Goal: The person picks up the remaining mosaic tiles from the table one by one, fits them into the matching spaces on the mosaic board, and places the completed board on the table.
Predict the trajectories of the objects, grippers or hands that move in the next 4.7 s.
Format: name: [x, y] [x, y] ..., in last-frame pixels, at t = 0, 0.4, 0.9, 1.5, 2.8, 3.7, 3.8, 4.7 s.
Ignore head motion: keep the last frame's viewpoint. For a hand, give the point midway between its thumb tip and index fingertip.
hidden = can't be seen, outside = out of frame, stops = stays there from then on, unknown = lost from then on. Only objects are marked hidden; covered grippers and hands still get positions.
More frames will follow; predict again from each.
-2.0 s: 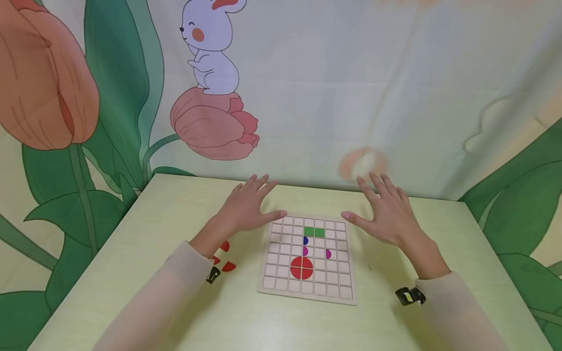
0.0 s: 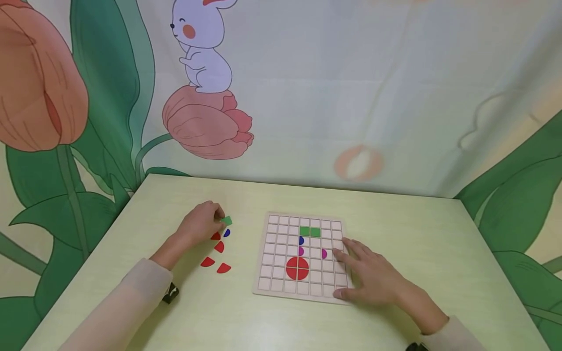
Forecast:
green square tile: [227, 221] [238, 214] [296, 214] [327, 228] [326, 234] stops
left hand: [229, 218] [240, 211] [292, 210] [322, 222] [287, 214] [233, 226] stops

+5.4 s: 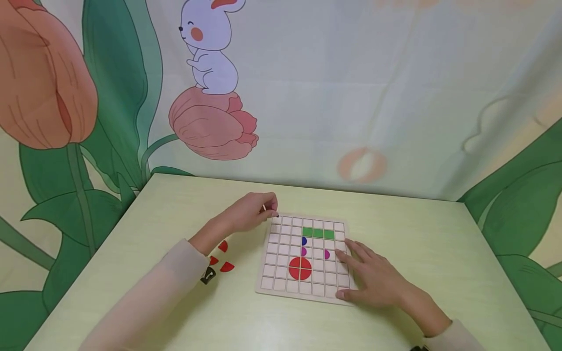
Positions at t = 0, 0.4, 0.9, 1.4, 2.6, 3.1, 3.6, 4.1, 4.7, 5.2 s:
blue semicircle tile: [277, 215] [303, 215] [322, 234] [327, 243] stops
red quarter-circle tile: [220, 235] [220, 235] [220, 235] [220, 235] [220, 235] [220, 235] [220, 235] [218, 234] [236, 229] [252, 225]
left hand: [277, 211] [303, 210] [320, 225] [324, 235] [319, 234] [267, 218] [228, 227] [223, 230] [228, 228] [256, 218]

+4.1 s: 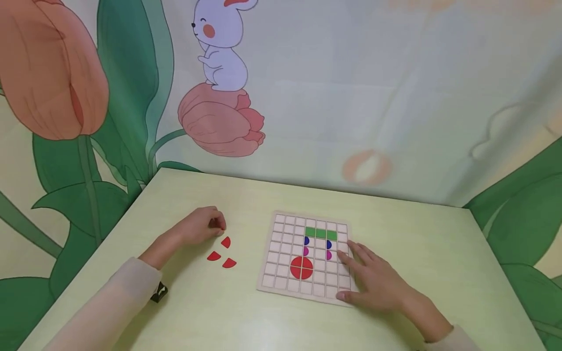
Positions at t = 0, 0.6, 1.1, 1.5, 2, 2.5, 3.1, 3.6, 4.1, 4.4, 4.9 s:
red quarter-circle tile: [222, 230] [240, 226] [256, 223] [290, 230] [317, 248] [323, 259] [324, 258] [321, 262] stops
left hand: [227, 227] [232, 225] [260, 216] [290, 222] [316, 239] [324, 248] [324, 249] [306, 241] [257, 225] [236, 229] [233, 235]

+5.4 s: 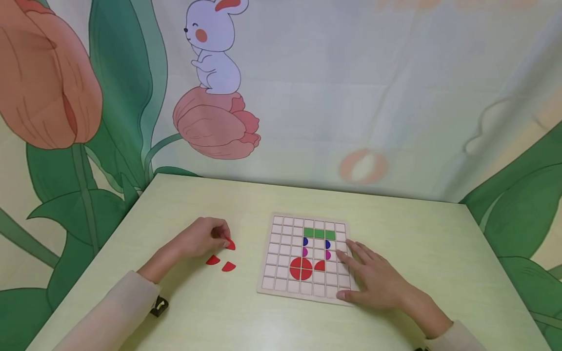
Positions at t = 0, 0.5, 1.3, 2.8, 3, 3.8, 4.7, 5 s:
red quarter-circle tile: [230, 245] [264, 240] [326, 258] [332, 267] stops
left hand: [233, 237] [265, 232] [323, 248] [326, 256] [326, 255] [326, 255] [270, 239] [244, 240]

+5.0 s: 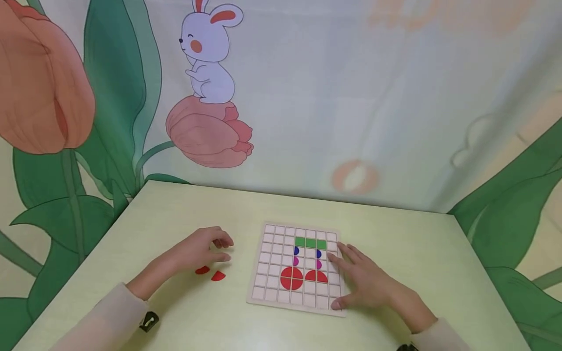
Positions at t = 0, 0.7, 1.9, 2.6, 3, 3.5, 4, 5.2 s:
red quarter-circle tile: [203, 270] [204, 267] [262, 254] [303, 269] [312, 281] [311, 286] stops
left hand: [236, 247] [212, 262] [266, 248] [301, 261] [308, 270] [308, 274] [310, 276] [295, 267]

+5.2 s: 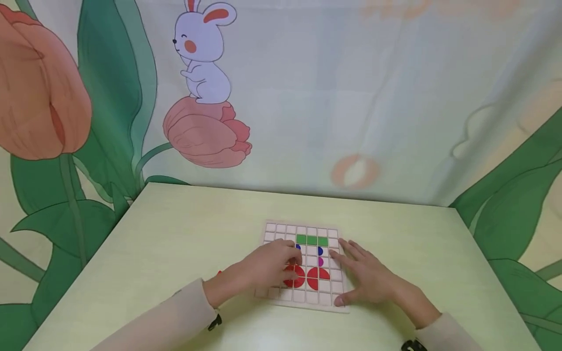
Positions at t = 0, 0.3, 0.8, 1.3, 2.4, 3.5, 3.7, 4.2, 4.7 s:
red quarter-circle tile: [220, 273] [220, 273] [220, 273] [221, 274] [242, 262] [306, 263] [311, 267] [324, 277] [324, 284]
left hand: [297, 265] [262, 252] [232, 258] [226, 267] [247, 257] [307, 256] [313, 260] [320, 268] [321, 273]

